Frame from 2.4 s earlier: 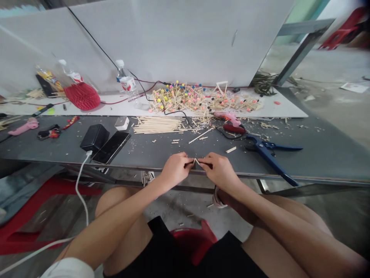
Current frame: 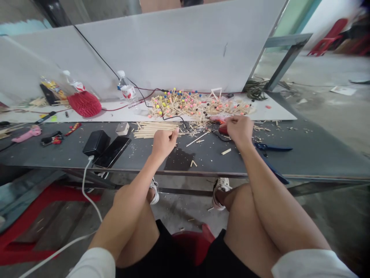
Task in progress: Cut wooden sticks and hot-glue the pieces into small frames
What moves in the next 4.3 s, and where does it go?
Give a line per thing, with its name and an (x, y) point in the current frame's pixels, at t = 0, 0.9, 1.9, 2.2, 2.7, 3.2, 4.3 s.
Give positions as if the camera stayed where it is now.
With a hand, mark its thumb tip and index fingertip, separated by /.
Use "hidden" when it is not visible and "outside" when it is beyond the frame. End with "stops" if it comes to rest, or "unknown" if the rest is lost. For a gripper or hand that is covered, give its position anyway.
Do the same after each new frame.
short wooden stick piece: (175, 136) (190, 165) hidden hidden hidden hidden hidden
left hand: (178, 131)/(175, 143) (191, 166)/(192, 164) (191, 166)/(193, 165) (189, 164)/(193, 156) stops
right hand: (229, 121)/(224, 119) (198, 165)/(192, 163) (199, 164)/(192, 165) (197, 164)/(195, 155) (198, 165)/(196, 159) stops

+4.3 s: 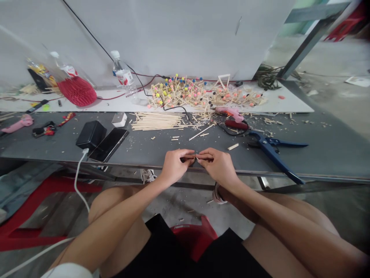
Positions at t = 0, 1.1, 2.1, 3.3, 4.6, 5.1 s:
left hand: (193, 160)/(197, 152) (186, 158)/(189, 146) (190, 156)/(192, 155) (193, 156)/(193, 159) (191, 159)/(196, 158) (191, 161)/(196, 158)
right hand: (201, 160)/(199, 156) (200, 158)/(202, 160) (202, 155)/(203, 159) (198, 158)/(197, 157) (197, 158)/(191, 157) (198, 159)/(193, 158)

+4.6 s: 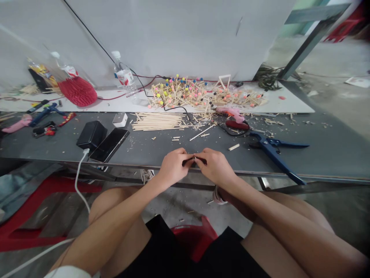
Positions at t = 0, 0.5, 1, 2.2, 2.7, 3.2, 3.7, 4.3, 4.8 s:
V-shaped wooden stick frame: (194, 158) (195, 159) (195, 160) (196, 160) (195, 160) (196, 160) (195, 158) (197, 154) (200, 147)
short wooden stick piece: hidden hidden hidden (186, 157) (184, 140) (193, 162) (194, 159) (194, 156) (196, 147)
left hand: (192, 160)/(197, 159) (192, 162)/(198, 159) (194, 161)/(196, 162) (186, 156)/(186, 156) (186, 140)/(188, 142) (194, 162)/(196, 161) (194, 161)/(195, 164) (193, 157)/(197, 156) (200, 148)/(198, 153)
right hand: (198, 159)/(192, 157) (200, 159)/(194, 158) (201, 162)/(196, 165) (200, 162)/(196, 154) (197, 162)/(194, 155) (201, 162)/(196, 163) (200, 162)/(195, 164) (204, 157)/(199, 152) (205, 148)/(201, 146)

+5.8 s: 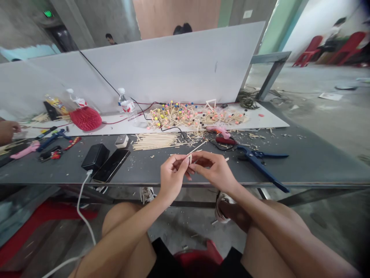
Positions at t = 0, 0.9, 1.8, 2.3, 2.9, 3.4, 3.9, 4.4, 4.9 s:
V-shaped wooden stick frame: (190, 160) (193, 156) (193, 155) (193, 156) (195, 154) (196, 155) (194, 154) (194, 154) (194, 158)
right hand: (191, 165)/(189, 158) (198, 156)/(195, 151) (196, 158)/(195, 152) (197, 156)/(196, 157) (200, 153)/(199, 159) (199, 153)/(199, 159) (198, 153)/(196, 157) (197, 155)/(196, 159) (196, 156)/(195, 159)

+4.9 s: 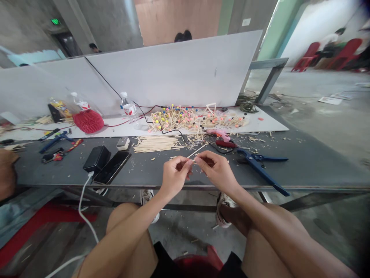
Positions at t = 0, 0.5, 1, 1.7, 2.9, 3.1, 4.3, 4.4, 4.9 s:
V-shaped wooden stick frame: (194, 161) (195, 160) (194, 161) (193, 160) (197, 159) (197, 158) (194, 170) stops
short wooden stick piece: hidden hidden hidden (191, 159) (194, 162) (181, 154) (174, 146) hidden hidden
pink hot glue gun: (220, 134) (220, 134) (220, 134) (220, 134) (220, 134) (220, 134) (217, 133) (217, 133) (230, 120)
left hand: (194, 161)/(193, 166) (194, 161)/(193, 163) (195, 162)/(194, 166) (193, 160)/(192, 165) (196, 163)/(197, 168) (182, 149)/(185, 154) (171, 151)/(175, 151) (171, 149)/(176, 148) (174, 145)/(179, 142)
right hand: (196, 159)/(195, 162) (197, 158)/(197, 161) (197, 159)/(196, 161) (196, 161)/(194, 163) (200, 156)/(201, 162) (201, 153)/(202, 160) unknown

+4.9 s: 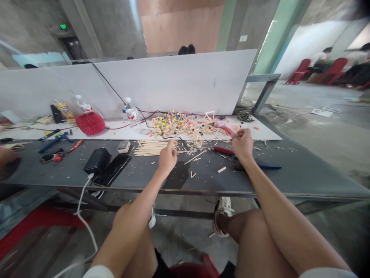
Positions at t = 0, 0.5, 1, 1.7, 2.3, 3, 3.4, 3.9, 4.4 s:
pink hot glue gun: (228, 129) (193, 136) (194, 135) (200, 139) (215, 141) (207, 145) stops
left hand: (174, 150)/(179, 147) (197, 144)/(201, 149) (201, 149)/(197, 154) (204, 154)/(202, 157) (184, 148)/(184, 148) (182, 149)/(180, 152) stops
right hand: (233, 134)/(235, 133) (196, 149)/(200, 149) (218, 137)/(216, 139) (206, 143)/(205, 142) (208, 145)/(205, 148) (200, 151)/(200, 156) (201, 152)/(201, 157) (200, 152)/(203, 159) (199, 152)/(204, 160)

